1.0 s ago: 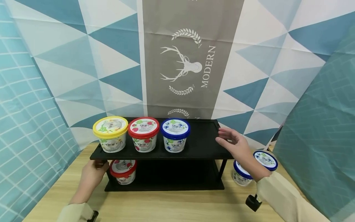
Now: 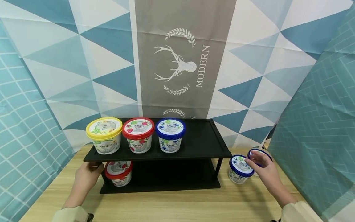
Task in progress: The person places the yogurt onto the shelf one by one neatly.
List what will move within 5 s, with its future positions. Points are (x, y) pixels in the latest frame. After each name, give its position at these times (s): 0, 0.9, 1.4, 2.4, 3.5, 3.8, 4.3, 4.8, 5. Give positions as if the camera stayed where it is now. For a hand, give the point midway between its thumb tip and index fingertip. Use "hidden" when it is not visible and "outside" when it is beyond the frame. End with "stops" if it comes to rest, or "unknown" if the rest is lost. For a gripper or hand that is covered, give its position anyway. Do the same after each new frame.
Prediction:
blue-lidded yogurt cup: (240, 170) (240, 170) (240, 170) (239, 168) (239, 173) (237, 175) (232, 176) (226, 177) (224, 177)
right hand: (248, 157) (254, 171) (250, 174) (243, 171) (240, 177) (237, 178) (233, 180) (226, 180) (224, 180)

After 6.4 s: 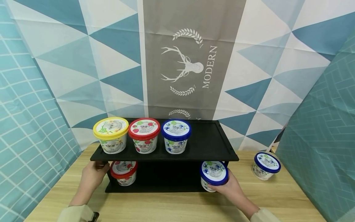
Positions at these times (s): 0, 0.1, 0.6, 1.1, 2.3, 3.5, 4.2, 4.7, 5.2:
blue-lidded yogurt cup: (214, 176) (213, 176) (208, 174) (202, 173) (188, 171) (174, 171) (165, 171) (159, 171) (155, 171)
right hand: (212, 176) (211, 175) (205, 172) (200, 171) (187, 169) (172, 167) (163, 168) (156, 168) (153, 169)

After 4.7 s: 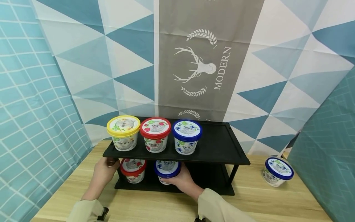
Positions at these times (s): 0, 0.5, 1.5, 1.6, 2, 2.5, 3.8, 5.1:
blue-lidded yogurt cup: (168, 171) (163, 171) (160, 171) stops
right hand: (165, 168) (162, 168) (158, 169) (157, 169) (157, 169) (161, 170) (216, 175) (283, 177)

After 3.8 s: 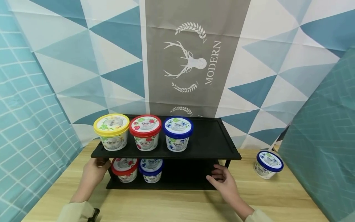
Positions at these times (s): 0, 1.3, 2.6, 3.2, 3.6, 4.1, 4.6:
blue-lidded yogurt cup: (268, 165) (269, 165) (268, 168) (264, 173) (259, 176) (253, 179) (246, 180)
right hand: (208, 171) (273, 170) (272, 171) (266, 175) (260, 179) (254, 181) (248, 183)

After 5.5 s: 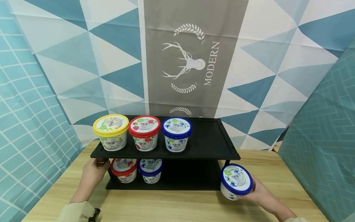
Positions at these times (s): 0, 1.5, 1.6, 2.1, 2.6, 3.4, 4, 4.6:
blue-lidded yogurt cup: (236, 182) (216, 177) (215, 177) (210, 176) (205, 174) (198, 172) (193, 171) (187, 169)
right hand: (236, 183) (217, 180) (215, 179) (210, 177) (205, 176) (197, 172) (192, 169) (187, 168)

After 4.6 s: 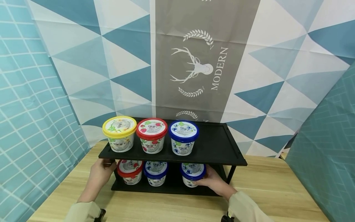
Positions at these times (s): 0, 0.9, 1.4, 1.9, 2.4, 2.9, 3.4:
blue-lidded yogurt cup: (192, 173) (185, 174) (183, 174) stops
right hand: (192, 171) (185, 172) (182, 172) stops

